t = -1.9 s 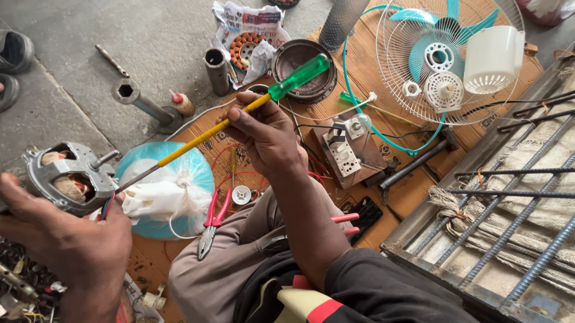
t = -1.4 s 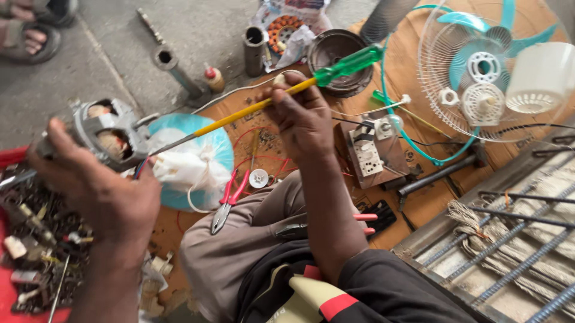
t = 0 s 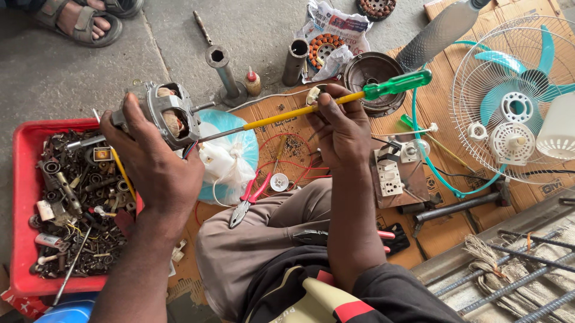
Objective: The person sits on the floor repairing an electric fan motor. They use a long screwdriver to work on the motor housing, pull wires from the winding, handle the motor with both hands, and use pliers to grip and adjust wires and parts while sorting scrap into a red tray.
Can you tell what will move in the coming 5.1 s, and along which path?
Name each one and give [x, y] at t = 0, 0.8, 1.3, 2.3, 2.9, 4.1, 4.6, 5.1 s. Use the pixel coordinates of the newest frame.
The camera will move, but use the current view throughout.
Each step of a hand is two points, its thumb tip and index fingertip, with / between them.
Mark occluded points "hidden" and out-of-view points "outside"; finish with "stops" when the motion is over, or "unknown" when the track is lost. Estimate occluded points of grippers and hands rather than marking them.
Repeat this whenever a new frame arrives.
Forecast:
grey metal fan motor on a white and turquoise stand: [164, 117] [165, 115] [179, 119] [161, 119] [160, 119] [162, 118] [168, 114] [171, 110]
long yellow screwdriver with green handle: [314, 109] [310, 105] [327, 102] [307, 110] [306, 111] [310, 110] [330, 102] [352, 94]
left hand: [195, 143]/[126, 95] [200, 141]/[131, 101] [201, 146]/[136, 112] [196, 144]/[126, 102] [192, 144]/[122, 104] [192, 144]/[123, 103] [204, 142]/[133, 101] [183, 142]/[132, 101]
right hand: [327, 98]/[332, 84] [332, 98]/[337, 86] [352, 91]/[351, 88] [327, 97]/[332, 88] [326, 102]/[333, 85] [328, 95]/[336, 81] [340, 93]/[350, 75] [336, 90]/[348, 68]

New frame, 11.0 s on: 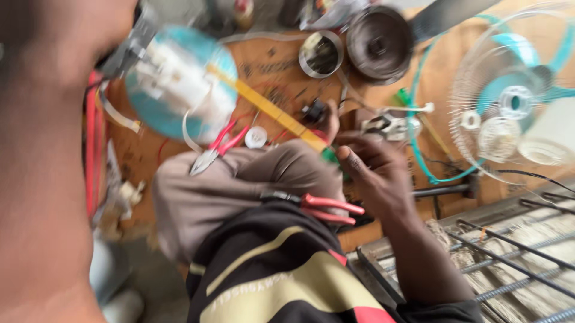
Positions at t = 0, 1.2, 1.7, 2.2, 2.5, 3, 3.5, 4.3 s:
grey metal fan motor on a white and turquoise stand: [128, 43] [126, 39] [128, 25] [128, 26] [119, 23] [121, 37] [66, 222] [89, 259]
long yellow screwdriver with green handle: [286, 121] [266, 128] [293, 80] [297, 41] [273, 40] [325, 46] [288, 100] [252, 137]
left hand: [122, 0]/outside outside outside outside outside outside [29, 229]/[20, 182] [32, 277]/[46, 227]
right hand: [343, 151]/[338, 143] [320, 182]/[316, 161] [378, 111]/[389, 89] [321, 34]/[319, 34] [296, 50]/[309, 34] [354, 45]/[364, 36] [318, 80]/[333, 68] [266, 114]/[289, 100]

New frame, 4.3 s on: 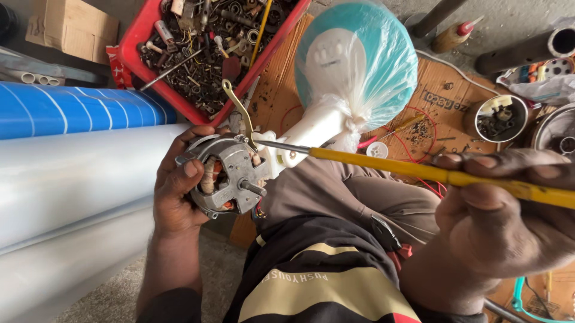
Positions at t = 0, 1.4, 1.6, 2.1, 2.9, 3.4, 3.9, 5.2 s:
grey metal fan motor on a white and turquoise stand: [225, 175] [222, 172] [229, 168] [215, 140] [213, 124] [214, 123] [217, 121] [232, 117]
long yellow screwdriver with green handle: [449, 178] [442, 167] [464, 129] [480, 116] [477, 105] [492, 87] [490, 99] [485, 110]
left hand: [191, 165]/[208, 127] [192, 161]/[208, 126] [196, 158]/[209, 124] [187, 114]/[202, 98] [186, 96]/[198, 83] [188, 93]/[200, 83] [190, 91]/[203, 79] [202, 84]/[214, 81]
right hand: [498, 172]/[527, 173] [456, 160]/[505, 140] [453, 147]/[512, 120] [457, 123]/[495, 92] [449, 101]/[470, 74] [456, 102]/[500, 65] [463, 98]/[495, 79] [483, 98]/[522, 83]

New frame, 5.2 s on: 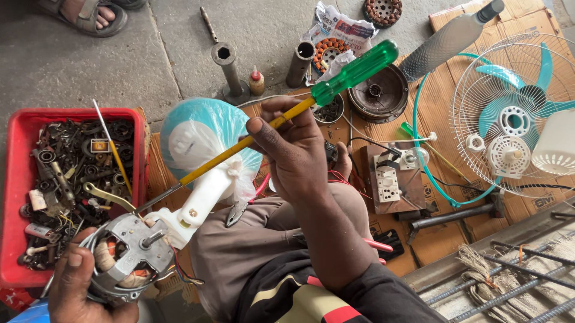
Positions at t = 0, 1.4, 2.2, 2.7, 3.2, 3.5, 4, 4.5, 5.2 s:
grey metal fan motor on a white and turquoise stand: [128, 256] [146, 118] [152, 121] [159, 121] [170, 137] [167, 139] [159, 132] [162, 137] [159, 133]
long yellow screwdriver with green handle: [267, 128] [303, 83] [316, 88] [347, 83] [316, 154] [312, 157] [303, 166] stops
left hand: [75, 254]/[93, 241] [125, 91]/[133, 91] [140, 86]/[148, 85] [158, 96]/[162, 96] [200, 106]/[178, 105] [204, 110]/[182, 116] [192, 113]/[164, 91] [189, 129]/[169, 99] [188, 123]/[168, 96]
right hand: [257, 124]/[270, 102] [302, 76]/[307, 68] [319, 80]/[334, 64] [350, 67]/[359, 45] [310, 156]/[311, 150] [247, 143]/[241, 149] [202, 153]/[202, 153] [186, 157]/[189, 170] [184, 164]/[197, 160]

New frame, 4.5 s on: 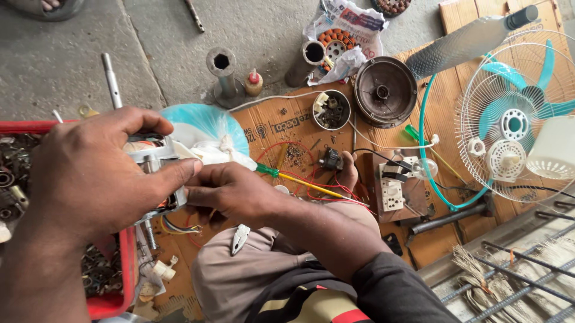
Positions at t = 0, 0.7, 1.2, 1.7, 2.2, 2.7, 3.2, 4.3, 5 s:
grey metal fan motor on a white and turquoise stand: [155, 175] [151, 169] [152, 169] [152, 168] [154, 168] [152, 166] [155, 168] [163, 169] [181, 147]
left hand: [189, 167]/[160, 130] [187, 161]/[158, 127] [191, 157]/[159, 124] [188, 155]/[157, 124] [189, 153]/[157, 121] [190, 154]/[157, 122] [188, 151]/[156, 119] [178, 113]/[151, 110] [170, 82]/[163, 115]
right hand: [184, 193]/[188, 203] [182, 198]/[195, 189] [186, 190]/[181, 194] [192, 197]/[189, 183] [186, 195]/[197, 185] [194, 188]/[186, 190] [194, 195]/[193, 185] [303, 146]/[306, 153] [288, 133]/[294, 142]

